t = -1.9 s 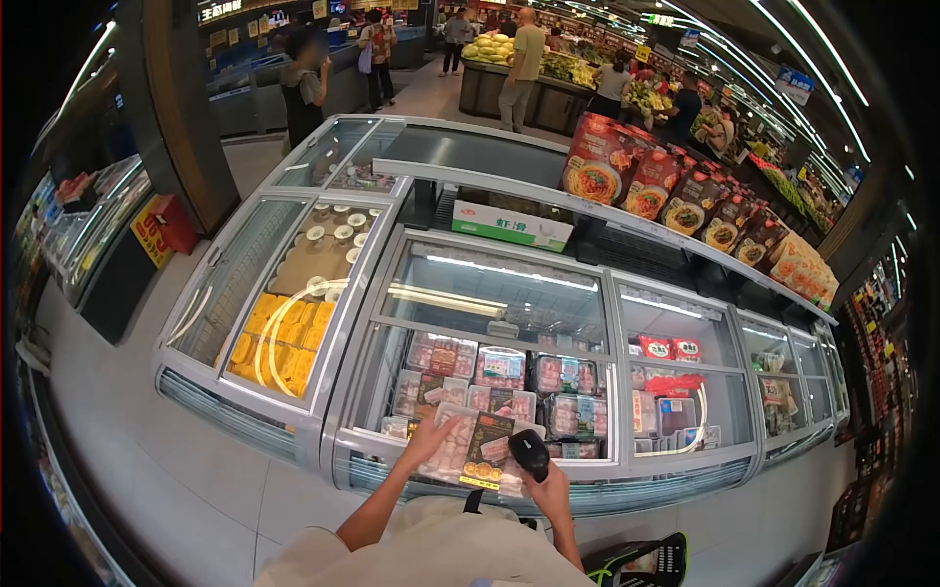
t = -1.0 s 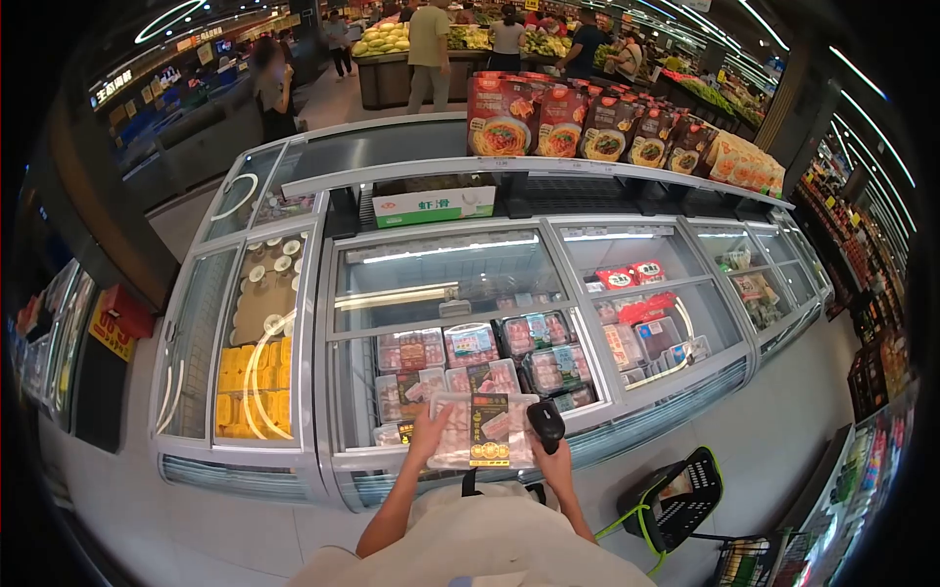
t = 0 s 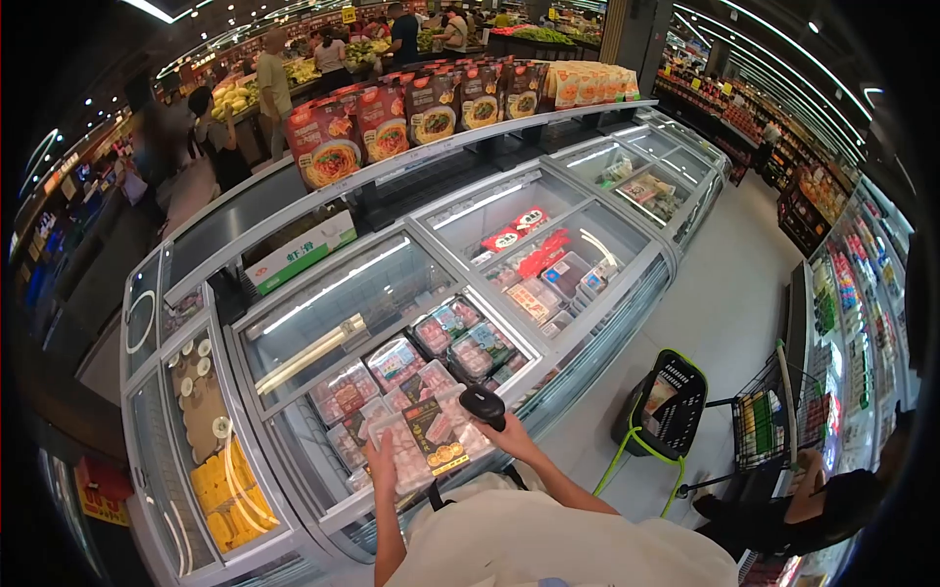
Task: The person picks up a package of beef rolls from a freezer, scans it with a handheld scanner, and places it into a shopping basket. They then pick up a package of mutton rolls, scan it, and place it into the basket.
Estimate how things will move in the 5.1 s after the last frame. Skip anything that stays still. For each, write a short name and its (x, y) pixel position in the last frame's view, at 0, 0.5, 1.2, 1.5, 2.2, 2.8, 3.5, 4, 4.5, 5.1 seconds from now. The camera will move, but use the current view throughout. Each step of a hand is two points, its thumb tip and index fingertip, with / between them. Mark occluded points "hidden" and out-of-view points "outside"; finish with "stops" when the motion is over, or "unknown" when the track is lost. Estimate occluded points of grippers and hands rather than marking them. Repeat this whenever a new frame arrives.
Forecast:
clear beef roll package with black and gold label: (432, 436) (427, 434) (432, 436) (431, 438) (432, 437) (431, 437) (422, 425) (424, 323) (455, 342) (463, 340)
black handheld barcode scanner: (483, 406) (484, 405) (484, 405) (484, 404) (483, 405) (482, 405) (490, 385) (565, 288) (596, 314) (617, 310)
left hand: (386, 432)/(382, 426) (385, 432)/(385, 427) (386, 432)/(384, 427) (386, 432)/(384, 429) (385, 433)/(383, 429) (385, 432)/(384, 428) (364, 425)/(364, 416) (310, 334)/(306, 294) (362, 326)/(353, 295) (364, 327)/(359, 293)
right hand: (477, 426)/(480, 419) (479, 426)/(479, 419) (478, 426)/(478, 421) (478, 426)/(479, 421) (477, 424)/(480, 423) (477, 424)/(479, 422) (481, 410)/(481, 401) (531, 313)/(549, 283) (557, 339)/(571, 308) (574, 332)/(590, 311)

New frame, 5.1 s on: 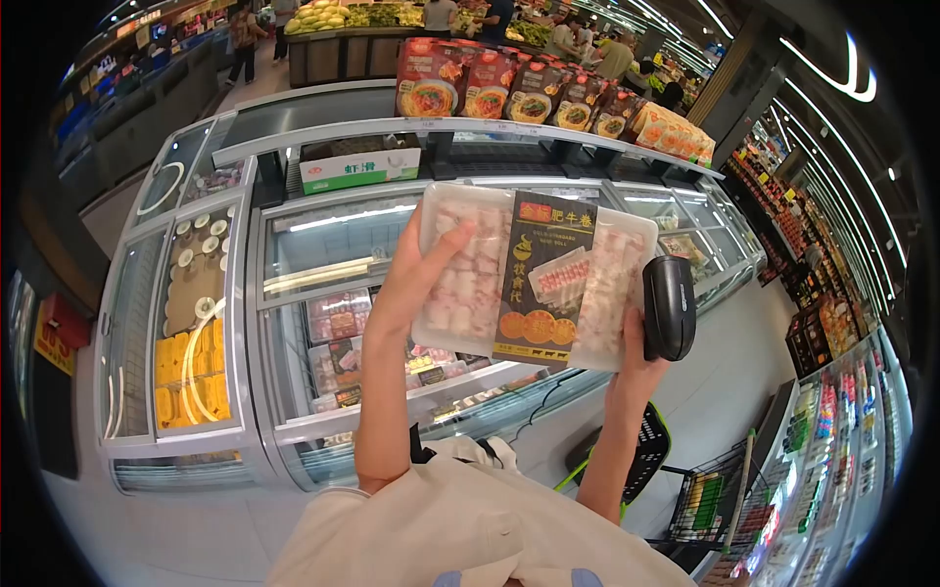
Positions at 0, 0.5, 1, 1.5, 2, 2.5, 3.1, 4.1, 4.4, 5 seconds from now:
clear beef roll package with black and gold label: (540, 277) (527, 276) (507, 270) (499, 251) (509, 249) (510, 250) (520, 252) (556, 260) (553, 259) (528, 253)
black handheld barcode scanner: (668, 307) (665, 305) (676, 314) (615, 276) (622, 264) (627, 270) (652, 276) (677, 291) (674, 296) (660, 294)
left hand: (468, 224)/(462, 200) (446, 215)/(446, 198) (398, 202)/(420, 199) (393, 198)/(398, 185) (411, 200)/(411, 181) (415, 203)/(413, 180) (471, 251)/(418, 171) (513, 272)/(455, 191) (508, 253)/(454, 181) (456, 209)/(431, 182)
right hand: (629, 311)/(644, 301) (621, 312)/(640, 298) (635, 319)/(646, 285) (558, 296)/(584, 280) (580, 270)/(597, 267) (578, 277)/(607, 266) (610, 278)/(632, 263) (638, 291)/(653, 284) (639, 294)/(652, 289) (623, 298)/(638, 291)

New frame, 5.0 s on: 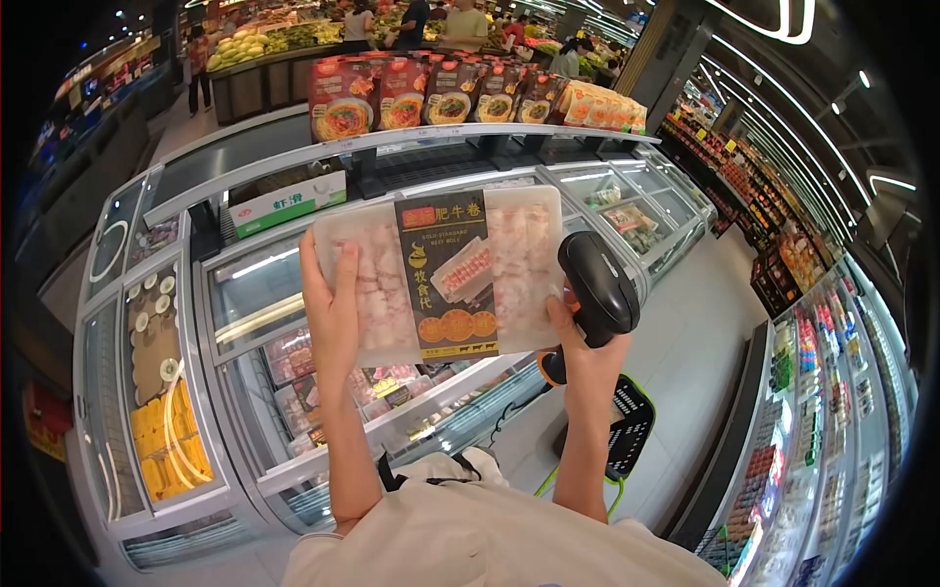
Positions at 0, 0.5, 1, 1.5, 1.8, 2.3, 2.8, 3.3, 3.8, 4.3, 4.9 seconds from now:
clear beef roll package with black and gold label: (444, 274) (427, 277) (324, 302) (277, 354) (271, 358) (271, 364) (269, 373) stops
black handheld barcode scanner: (596, 288) (554, 327) (443, 390) (393, 457) (409, 440) (419, 444) stops
left hand: (359, 245)/(335, 218) (360, 249)/(367, 239) (369, 273)/(414, 264) (295, 280)/(358, 261) (286, 287)/(355, 257) (277, 293)/(350, 261) (276, 297)/(341, 261) (272, 302)/(338, 263) (270, 294)/(335, 260) stops
right hand: (555, 300)/(573, 288) (500, 352)/(525, 311) (428, 440)/(428, 401) (425, 478)/(392, 447) (429, 469)/(409, 435) (430, 472)/(415, 436) (430, 475)/(412, 440) (432, 476)/(413, 442) (426, 482)/(418, 447) (428, 483)/(420, 444) (431, 479)/(410, 440)

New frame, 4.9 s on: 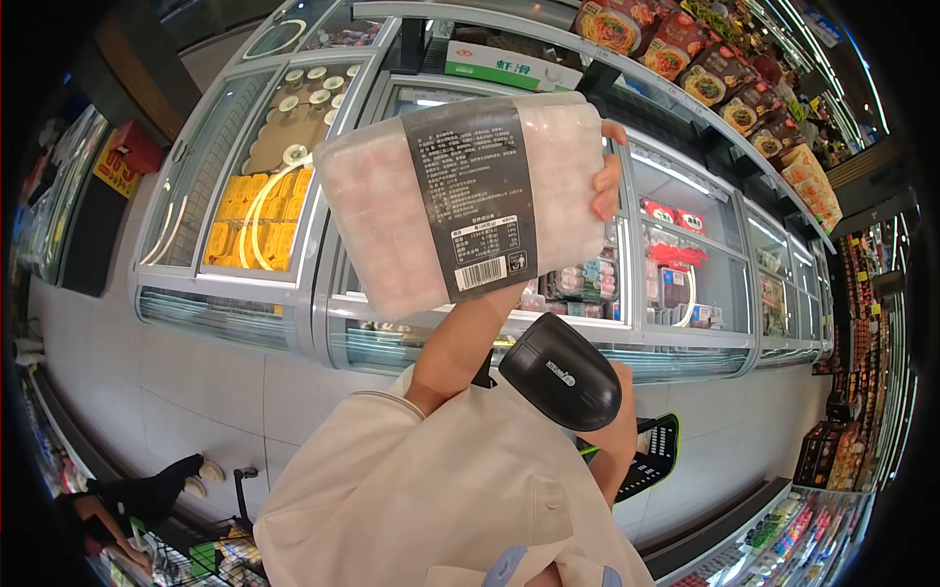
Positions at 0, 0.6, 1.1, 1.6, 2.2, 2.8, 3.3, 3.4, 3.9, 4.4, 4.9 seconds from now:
clear beef roll package with black and gold label: (468, 200) (465, 200) (465, 200) (463, 199) (463, 192) (480, 195) (497, 198) (496, 196) (478, 194) (471, 191) (467, 192)
left hand: (545, 125)/(620, 138) (541, 126)/(618, 135) (541, 124)/(616, 133) (538, 118)/(616, 128) (545, 119)/(606, 128) (566, 130)/(620, 138) (587, 133)/(646, 149) (587, 134)/(648, 148) (563, 124)/(633, 138) (560, 118)/(618, 131) (547, 126)/(610, 134)
right hand: (551, 410)/(561, 360) (552, 405)/(564, 358) (551, 405)/(565, 366) (553, 406)/(564, 370) (557, 406)/(562, 360) (559, 407)/(568, 356) (566, 415)/(580, 363) (565, 414)/(580, 362) (569, 410)/(577, 366) (565, 407)/(577, 366) (564, 409)/(571, 357)

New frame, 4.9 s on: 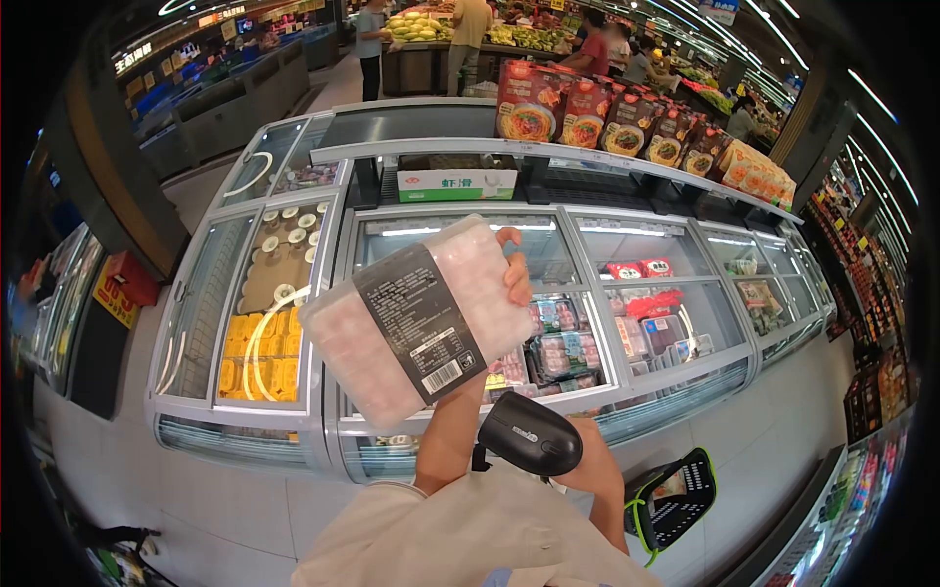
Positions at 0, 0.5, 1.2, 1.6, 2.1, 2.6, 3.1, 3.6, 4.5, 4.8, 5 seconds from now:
clear beef roll package with black and gold label: (417, 320) (419, 320) (419, 319) (420, 319) (438, 310) (529, 339) (639, 338) (697, 371) (731, 500) (712, 500) (714, 492)
black handheld barcode scanner: (529, 434) (528, 433) (531, 432) (530, 432) (576, 408) (649, 399) (708, 393) (741, 403) (731, 547) (704, 543) (694, 530)
left hand: (462, 255)/(514, 242) (463, 250)/(517, 241) (464, 250)/(517, 244) (467, 249)/(515, 239) (482, 250)/(521, 235) (539, 277)/(557, 281) (590, 268)/(583, 271) (669, 326)/(654, 326) (732, 469)/(719, 470) (704, 477)/(692, 474) (706, 473)/(698, 468)
right hand: (539, 467)/(532, 425) (538, 468)/(533, 428) (540, 464)/(538, 429) (539, 467)/(541, 434) (557, 441)/(577, 408) (612, 412)/(632, 387) (685, 396)/(692, 390) (728, 401)/(729, 402) (732, 534)/(722, 539) (708, 529)/(696, 535) (696, 518)/(687, 523)

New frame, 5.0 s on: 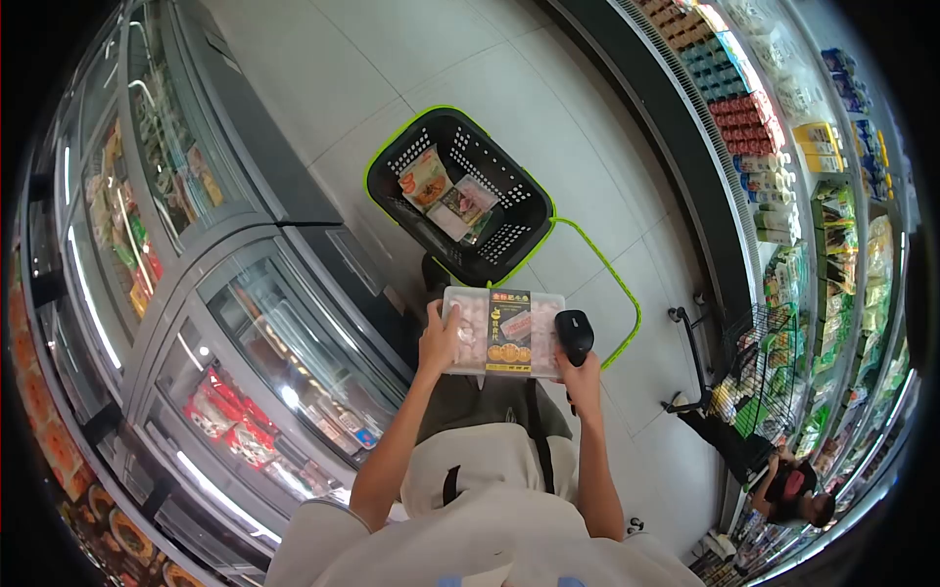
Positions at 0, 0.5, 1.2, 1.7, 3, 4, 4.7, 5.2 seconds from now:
clear beef roll package with black and gold label: (508, 332) (459, 209) (462, 210) (452, 196) hidden hidden hidden hidden
black handheld barcode scanner: (574, 335) (495, 180) (487, 190) (473, 220) (420, 582) (427, 560) stops
left hand: (455, 310)/(442, 304) (436, 223)/(422, 230) (451, 222)/(445, 227) (463, 250)/(466, 247) (482, 584)/(480, 584) (479, 574)/(484, 573) (478, 571)/(481, 566) (462, 548)/(447, 553)
right hand: (557, 350)/(560, 350) (488, 192)/(501, 197) (481, 202)/(491, 196) (484, 237)/(482, 219) (436, 578)/(428, 579) (437, 554)/(424, 561) stops

